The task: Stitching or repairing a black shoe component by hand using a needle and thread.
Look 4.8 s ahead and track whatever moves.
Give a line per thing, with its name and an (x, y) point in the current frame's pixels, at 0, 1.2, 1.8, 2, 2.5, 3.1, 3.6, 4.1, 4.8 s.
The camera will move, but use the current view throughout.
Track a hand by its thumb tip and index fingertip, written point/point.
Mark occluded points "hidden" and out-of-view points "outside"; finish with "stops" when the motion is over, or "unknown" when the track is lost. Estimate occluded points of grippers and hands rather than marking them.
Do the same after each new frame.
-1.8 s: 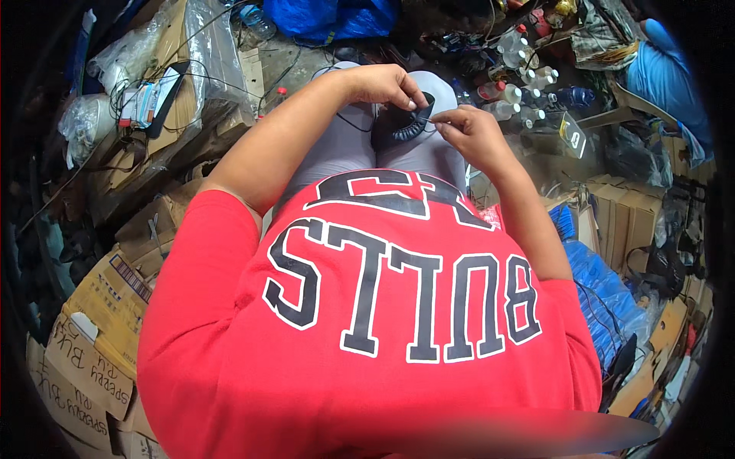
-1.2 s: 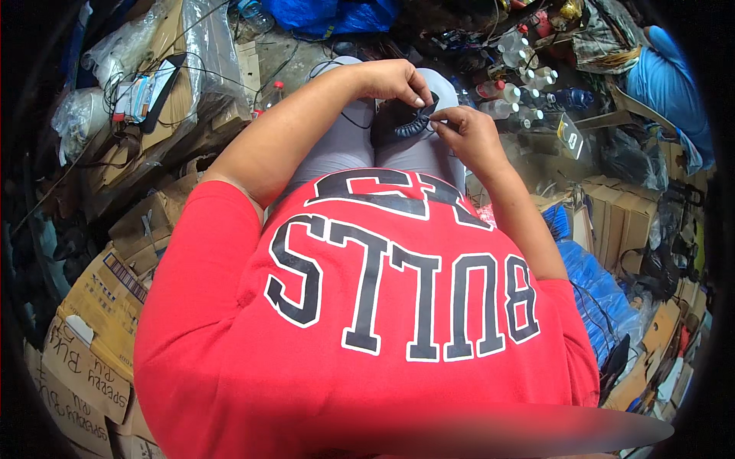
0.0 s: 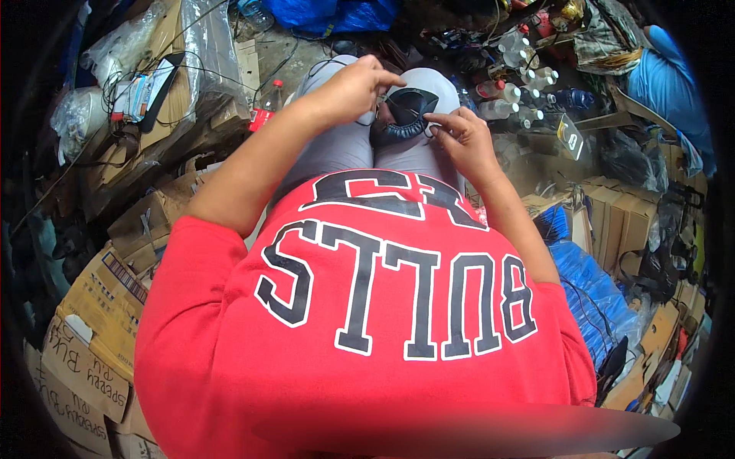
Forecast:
sewing needle: (418, 114) (421, 115) (419, 112) (420, 113) (400, 109) hidden hidden hidden hidden
sewing needle: hidden (409, 111) (404, 112) (413, 113) (433, 117) (468, 102) hidden hidden hidden
black thread: (430, 134) (432, 133) (322, 66) (321, 65) (320, 66) (440, 133) (331, 61) (444, 113) (323, 83)
left hand: (374, 96)/(400, 87) (386, 106)/(402, 105) (394, 116)/(402, 108) (403, 116)/(406, 109) (387, 111)/(389, 104) (406, 114)/(411, 109) (399, 111)/(399, 109) (299, 35)/(302, 41) unknown
right hand: (433, 135)/(427, 120) (442, 127)/(429, 117) (430, 129)/(424, 114) (427, 125)/(425, 113) (441, 120)/(445, 123) (475, 110)/(477, 109) (441, 119)/(434, 120) (506, 75)/(497, 79) (597, 218)/(601, 218)

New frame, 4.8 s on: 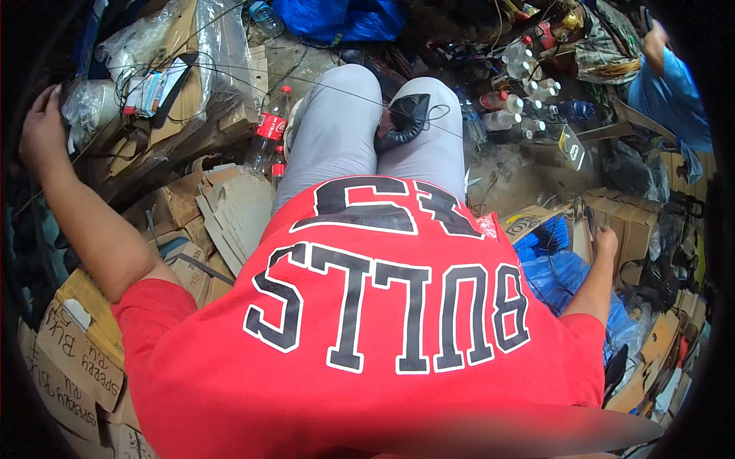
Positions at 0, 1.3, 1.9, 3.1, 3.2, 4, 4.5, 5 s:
sewing needle: hidden hidden hidden (439, 118) (459, 109) hidden hidden hidden
black thread: (333, 88) (441, 125) (322, 81) (366, 98) (366, 89) (449, 132) (325, 85) (448, 138)
left hand: (56, 90)/(50, 88) (416, 115)/(420, 101) (418, 118)/(423, 115) (343, 101)/(340, 94) (338, 81)/(336, 80) (275, 84)/(276, 77) (424, 113)/(422, 100) (422, 113)/(421, 108)
right hand: (595, 225)/(599, 225) (449, 116)/(442, 109) (434, 130)/(433, 122) (451, 114)/(451, 116) (462, 103)/(456, 110) (493, 158)/(493, 144) (429, 126)/(436, 125) (472, 128)/(476, 137)

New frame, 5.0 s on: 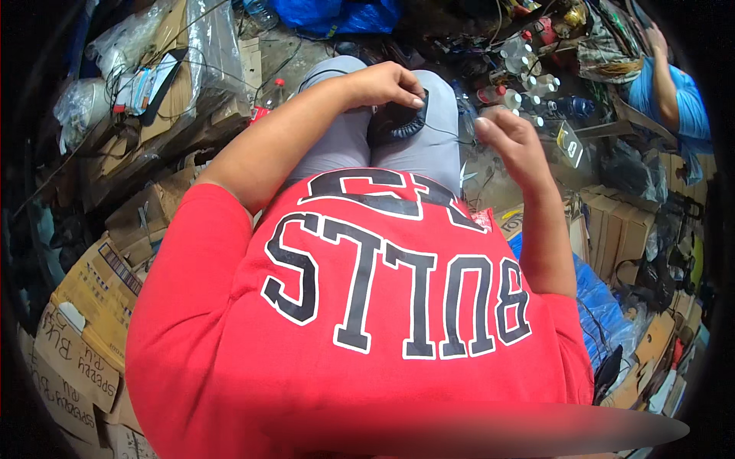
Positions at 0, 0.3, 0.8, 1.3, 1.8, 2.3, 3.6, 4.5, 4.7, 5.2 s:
sewing needle: hidden hidden hidden hidden hidden (396, 112) (412, 112) (408, 114) (411, 115) (420, 115)
black thread: (446, 134) (433, 129) (433, 130) (438, 132) (383, 101) (320, 74) (324, 73) (325, 73) (323, 72) (320, 84)
left hand: (420, 108)/(419, 102) (411, 110)/(423, 106) (410, 110)/(423, 107) (422, 111)/(428, 108) (418, 102)/(424, 94) (374, 110)/(389, 106) (382, 107)/(402, 106) (395, 115)/(404, 110) (395, 113)/(401, 106) (400, 109)/(395, 105)
right hand: (472, 125)/(475, 134) (445, 129)/(440, 121) (441, 128)/(436, 120) (443, 124)/(436, 118) (431, 122)/(430, 115) (436, 137)/(428, 121) (443, 122)/(431, 116) (439, 129)/(429, 116) (433, 127)/(426, 113) (430, 118)/(439, 116)

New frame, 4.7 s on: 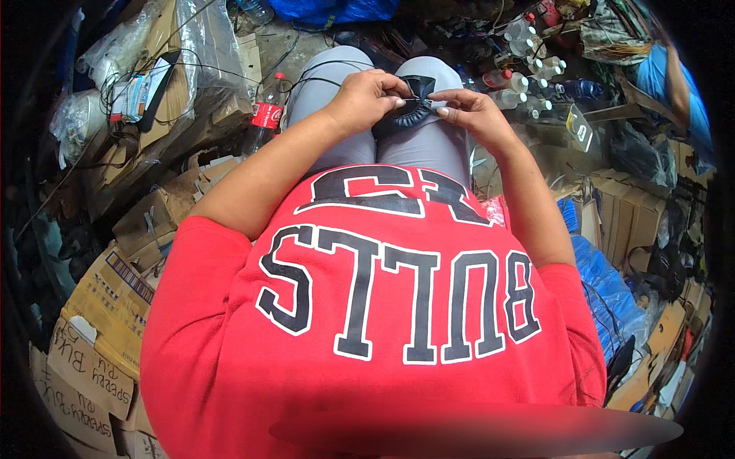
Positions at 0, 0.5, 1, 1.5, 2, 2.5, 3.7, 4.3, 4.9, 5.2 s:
sewing needle: (416, 103) (425, 103) (456, 110) (449, 109) (441, 107) (432, 105) hidden (436, 100) (429, 101) (427, 103)
black thread: (322, 64) (319, 77) (444, 119) (333, 56) (348, 77) (339, 57) (341, 91) (439, 110) (437, 115) (405, 82)
left hand: (399, 102)/(405, 94) (403, 97)/(398, 93) (406, 96)/(407, 94) (408, 99)/(409, 94) (276, 81)/(277, 81) (356, 116)/(346, 115) (228, 86)/(232, 93) (419, 96)/(415, 79) (419, 98)/(426, 93) (418, 104)/(429, 99)
right hand: (439, 114)/(431, 100) (435, 105)/(444, 103) (469, 112)/(470, 114) (451, 104)/(451, 100) (503, 108)/(501, 110) (454, 110)/(449, 112) (528, 122)/(522, 121) (450, 97)/(444, 90) (443, 111)/(436, 101) (452, 116)/(440, 111)

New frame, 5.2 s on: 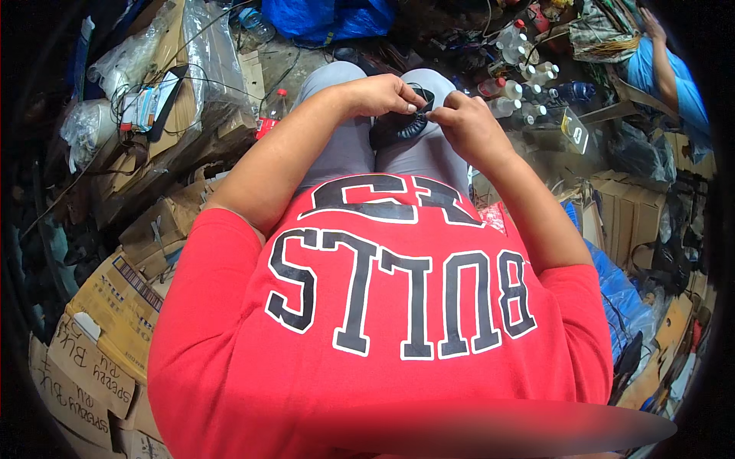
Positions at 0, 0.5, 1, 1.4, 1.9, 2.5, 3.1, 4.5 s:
black leather shoe upper: (405, 120) (405, 116) (410, 114) (404, 113) (404, 113) (410, 108) (422, 116) (406, 124)
sewing needle: hidden hidden (435, 101) (448, 97) hidden hidden hidden (426, 120)
black thread: (400, 93) (335, 41) (326, 87) (373, 92) (435, 114) (318, 91) (322, 86) (455, 162)
left hand: (414, 114)/(424, 109) (285, 25)/(283, 16) (400, 114)/(399, 105) (342, 73)/(345, 73) (332, 43)/(336, 68) (391, 138)/(397, 117) (403, 134)/(410, 119) (415, 113)/(424, 111)
right hand: (446, 123)/(434, 120) (437, 111)/(429, 110) (440, 106)/(434, 98) (454, 92)/(457, 100) (493, 83)/(490, 110) (422, 97)/(423, 75) (426, 110)/(434, 118) (444, 128)/(437, 121)

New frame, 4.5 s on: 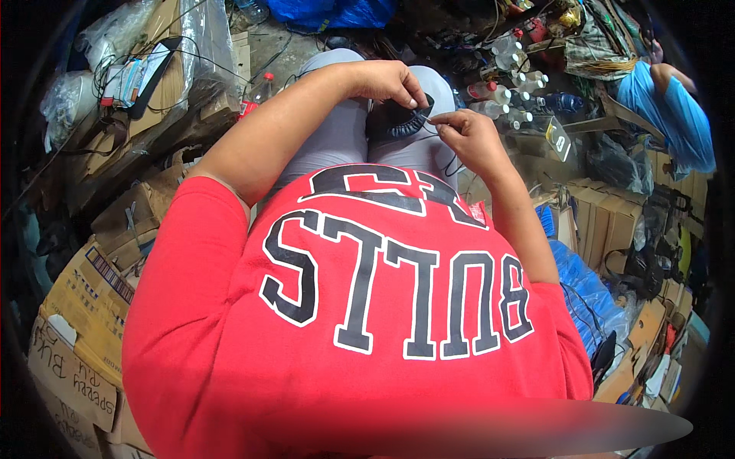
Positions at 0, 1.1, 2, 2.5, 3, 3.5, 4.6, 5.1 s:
sewing needle: (424, 117) (428, 115) (417, 109) (421, 110) (421, 109) (420, 108) (406, 107) hidden
sewing needle: hidden hidden (400, 111) (410, 110) (411, 109) hidden (431, 114) (466, 97)
black thread: (448, 161) (435, 134) (321, 71) (320, 69) (320, 67) (319, 69) (319, 60) (441, 138)
right hand: (442, 127)/(435, 119) (443, 127)/(432, 118) (434, 137)/(425, 119) (438, 125)/(426, 113) (439, 124)/(426, 114) (433, 126)/(423, 113) (437, 123)/(443, 123) (471, 103)/(470, 103)

